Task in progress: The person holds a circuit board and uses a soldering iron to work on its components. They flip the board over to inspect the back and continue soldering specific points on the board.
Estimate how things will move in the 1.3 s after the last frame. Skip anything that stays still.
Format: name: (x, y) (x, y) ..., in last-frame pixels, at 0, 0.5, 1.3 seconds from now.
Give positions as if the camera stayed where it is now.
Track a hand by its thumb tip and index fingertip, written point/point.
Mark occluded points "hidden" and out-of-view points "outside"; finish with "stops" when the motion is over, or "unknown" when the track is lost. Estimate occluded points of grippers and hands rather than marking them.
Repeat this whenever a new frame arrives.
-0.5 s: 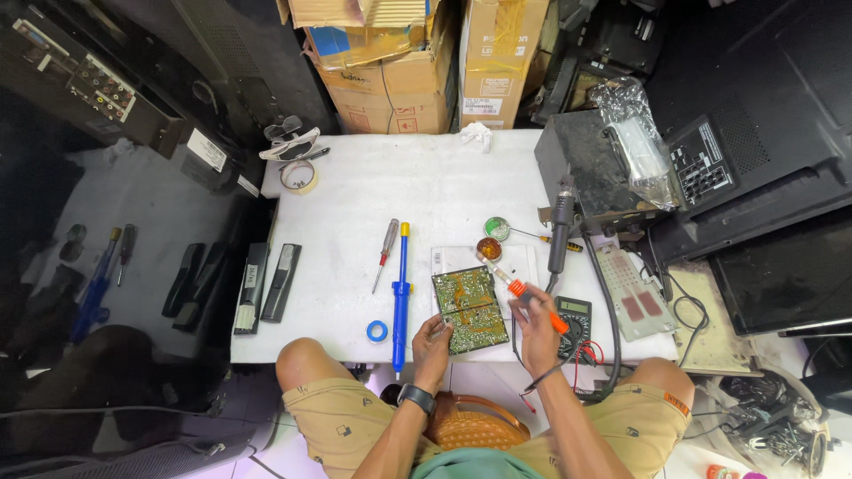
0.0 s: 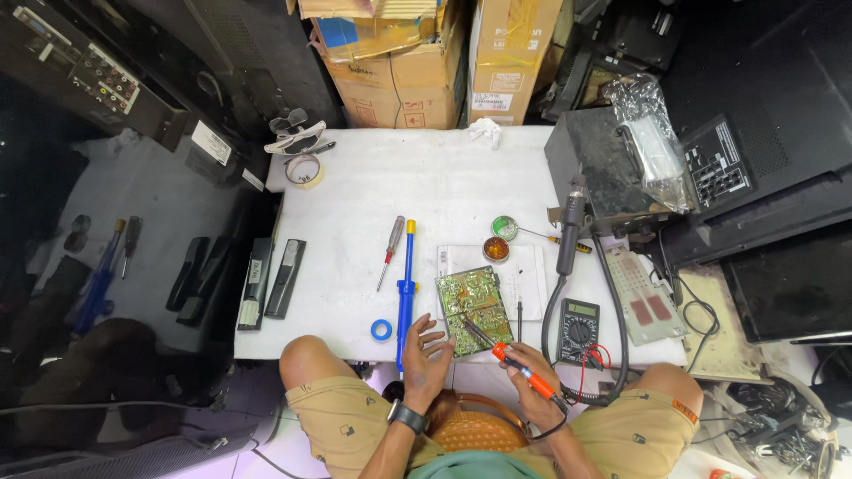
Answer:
orange-handled soldering iron: (507, 357) (499, 357) (541, 328)
left hand: (453, 341)/(430, 317) (437, 323)/(429, 317) (462, 324)/(454, 309)
right hand: (511, 368)/(506, 353) (501, 368)/(497, 353) (525, 345)/(533, 323)

